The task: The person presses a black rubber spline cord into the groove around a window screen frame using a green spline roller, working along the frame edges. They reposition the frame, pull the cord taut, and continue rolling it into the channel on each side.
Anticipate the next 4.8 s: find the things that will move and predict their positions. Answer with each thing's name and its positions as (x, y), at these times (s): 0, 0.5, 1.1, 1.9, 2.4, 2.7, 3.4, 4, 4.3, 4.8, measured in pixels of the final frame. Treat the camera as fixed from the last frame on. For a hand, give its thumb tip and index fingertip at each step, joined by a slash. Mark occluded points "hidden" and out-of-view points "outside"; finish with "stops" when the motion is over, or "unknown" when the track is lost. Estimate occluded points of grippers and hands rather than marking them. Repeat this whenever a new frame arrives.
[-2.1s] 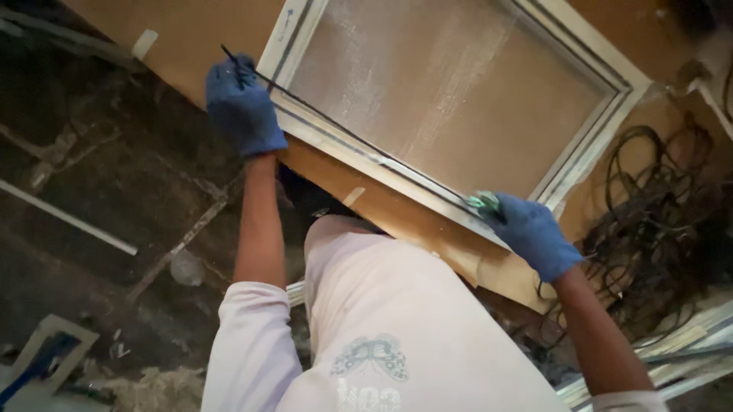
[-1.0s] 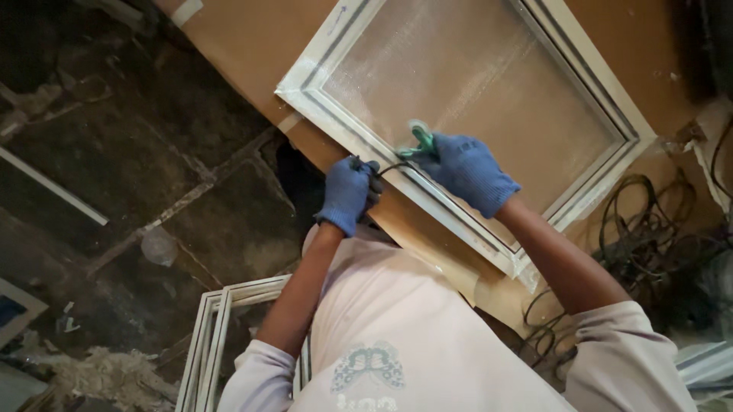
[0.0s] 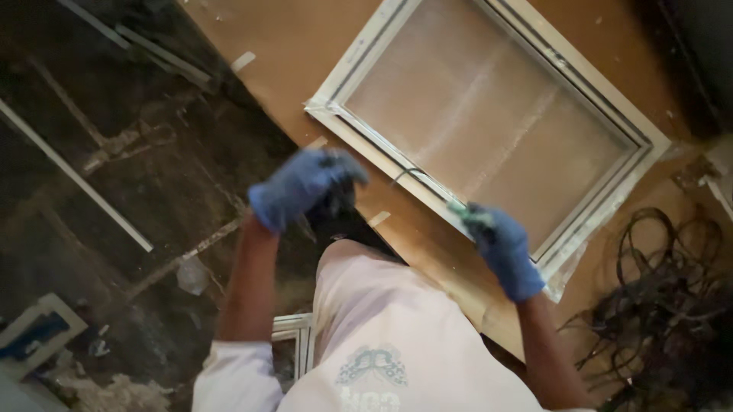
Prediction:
white window screen frame: (490, 124) (498, 125) (503, 140) (492, 158) (499, 158) stops
black rubber spline cord: (410, 171) (392, 149) (400, 135) (397, 157) (403, 148) (405, 160) (409, 159) (406, 146) (402, 142) (386, 120)
green spline roller: (475, 217) (467, 236) (458, 249) (460, 211) (457, 210) (455, 207) (466, 217) (446, 194) (441, 186) (415, 145)
left hand: (347, 169)/(355, 180) (315, 72)/(309, 77) (346, 42)/(343, 46) (354, 85)/(339, 84) (385, 63)/(342, 63) (383, 92)/(354, 87) (369, 102)/(360, 98) stops
right hand: (468, 219)/(469, 209) (467, 242)/(474, 225) (456, 258)/(462, 240) (453, 219)/(459, 211) (452, 216)/(457, 205) (449, 213)/(456, 204) (456, 223)/(463, 206) (444, 209)/(448, 191) (435, 192)/(441, 183) (410, 159)/(421, 154)

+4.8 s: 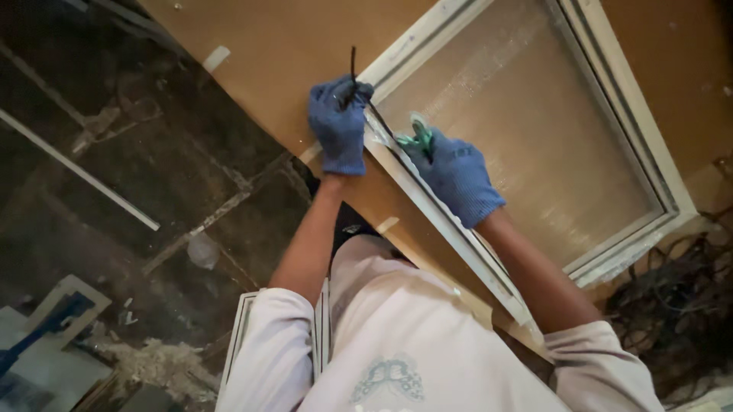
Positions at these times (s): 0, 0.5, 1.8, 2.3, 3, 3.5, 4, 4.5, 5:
white window screen frame: (521, 143) (521, 143) (523, 143) (532, 146) (529, 145) (515, 131) (507, 132) (507, 134) (475, 117)
black rubber spline cord: (384, 124) (372, 117) (354, 99) stops
green spline roller: (419, 137) (424, 145) (404, 126) (399, 118) (413, 129) (384, 96) (494, 239) (563, 317) (589, 278)
left hand: (364, 90)/(354, 86) (363, 90)/(358, 83) (359, 114)/(353, 68) (361, 109)/(366, 71) (414, 178)/(383, 135) (409, 166)/(377, 119) (403, 162)/(360, 116) (382, 158)/(349, 115) (339, 68)/(313, 40)
right hand: (414, 155)/(427, 146) (405, 145)/(416, 130) (392, 130)/(403, 118) (394, 131)/(409, 127) (399, 136)/(410, 118) (378, 111)/(395, 106) (486, 249)/(496, 233) (552, 321)/(562, 312) (587, 265)/(588, 267)

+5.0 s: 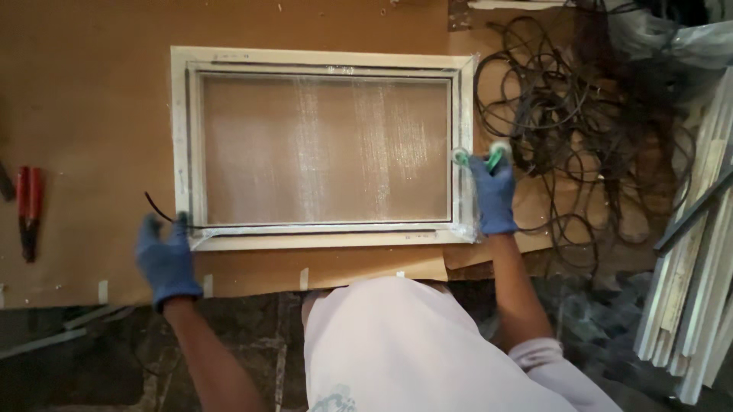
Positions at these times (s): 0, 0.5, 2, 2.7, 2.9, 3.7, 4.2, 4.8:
white window screen frame: (325, 149) (328, 156) (328, 119) (328, 121) (323, 120) (321, 127) stops
black rubber spline cord: (298, 224) (298, 224) (329, 191) (335, 196) (334, 197) (337, 204) (348, 209) (346, 214)
green spline roller: (487, 160) (476, 130) (359, 156) (350, 240) (349, 239) (348, 273) (273, 231) (257, 245)
left hand: (184, 218)/(156, 220) (218, 230)/(184, 233) (231, 215)/(216, 231) (235, 220)/(214, 218) (229, 223)/(204, 211) (214, 236)/(216, 233) (221, 231)/(220, 241) (229, 218)/(232, 225)
right hand: (472, 156)/(481, 155) (448, 146)/(499, 104) (355, 161)/(363, 146) (357, 245)/(352, 223) (354, 244)/(347, 225) (340, 263)/(342, 253) (246, 223)/(253, 211) (234, 243)/(237, 229)

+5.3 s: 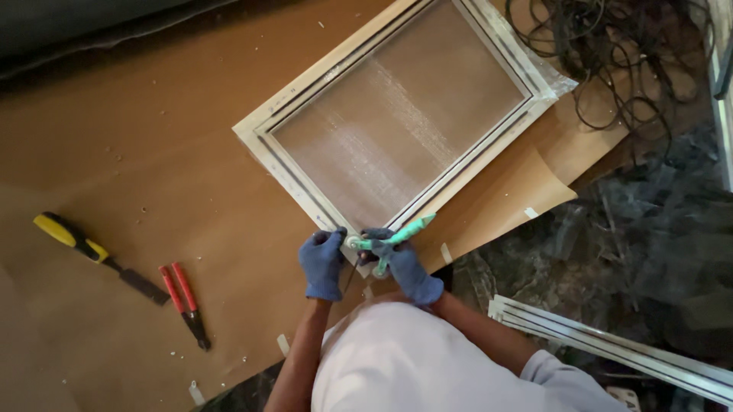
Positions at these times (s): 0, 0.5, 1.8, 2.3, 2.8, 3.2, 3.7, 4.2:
green spline roller: (392, 238) (389, 235) (386, 233) (402, 225) (394, 208) (394, 215) (385, 215) (386, 215)
left hand: (338, 228)/(340, 239) (319, 199)/(320, 213) (284, 169)/(287, 181) (300, 184)/(298, 205) (359, 245)/(353, 260) (357, 243)/(351, 254) (346, 245)/(342, 248) (350, 243)/(346, 249)
right hand: (371, 243)/(363, 236) (370, 241)/(360, 232) (368, 238)/(358, 232) (372, 230)/(368, 228) (375, 223)/(375, 216) (377, 233)/(380, 228) (368, 232)/(380, 230) (362, 231)/(373, 233)

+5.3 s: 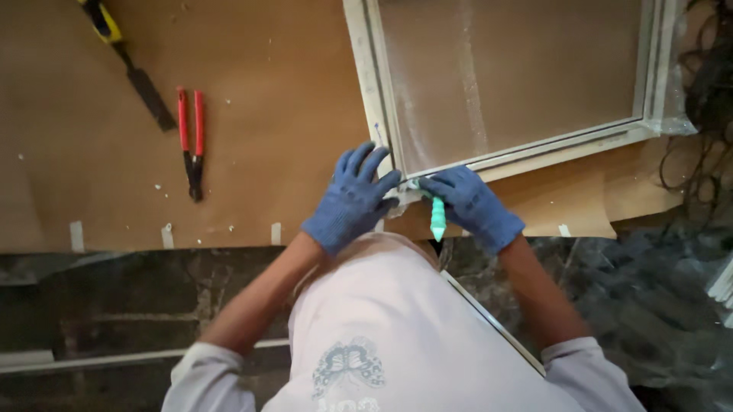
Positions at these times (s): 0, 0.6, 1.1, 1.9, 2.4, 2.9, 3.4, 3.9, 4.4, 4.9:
black rubber spline cord: (504, 153) (493, 153) (493, 152) (487, 147) (495, 146) (495, 155) stops
green spline roller: (436, 211) (385, 231) (429, 204) (430, 213) (419, 185) (418, 199) (413, 198) (412, 190) (415, 181) (459, 139)
left hand: (390, 199)/(392, 178) (410, 151)/(409, 150) (399, 148)/(399, 145) (398, 149)/(395, 148) (396, 150)/(399, 148) (370, 100)/(364, 79) (376, 180)/(365, 190) (375, 185)/(367, 183) (379, 180)/(361, 180) (392, 149)/(384, 123)
right hand: (430, 202)/(423, 180) (403, 198)/(405, 197) (402, 194)/(408, 188) (404, 200)/(405, 191) (395, 182)/(404, 192) (393, 192)/(399, 197) (391, 194)/(396, 202) (388, 184)/(396, 193) (388, 180)/(398, 191) (418, 144)/(417, 147)

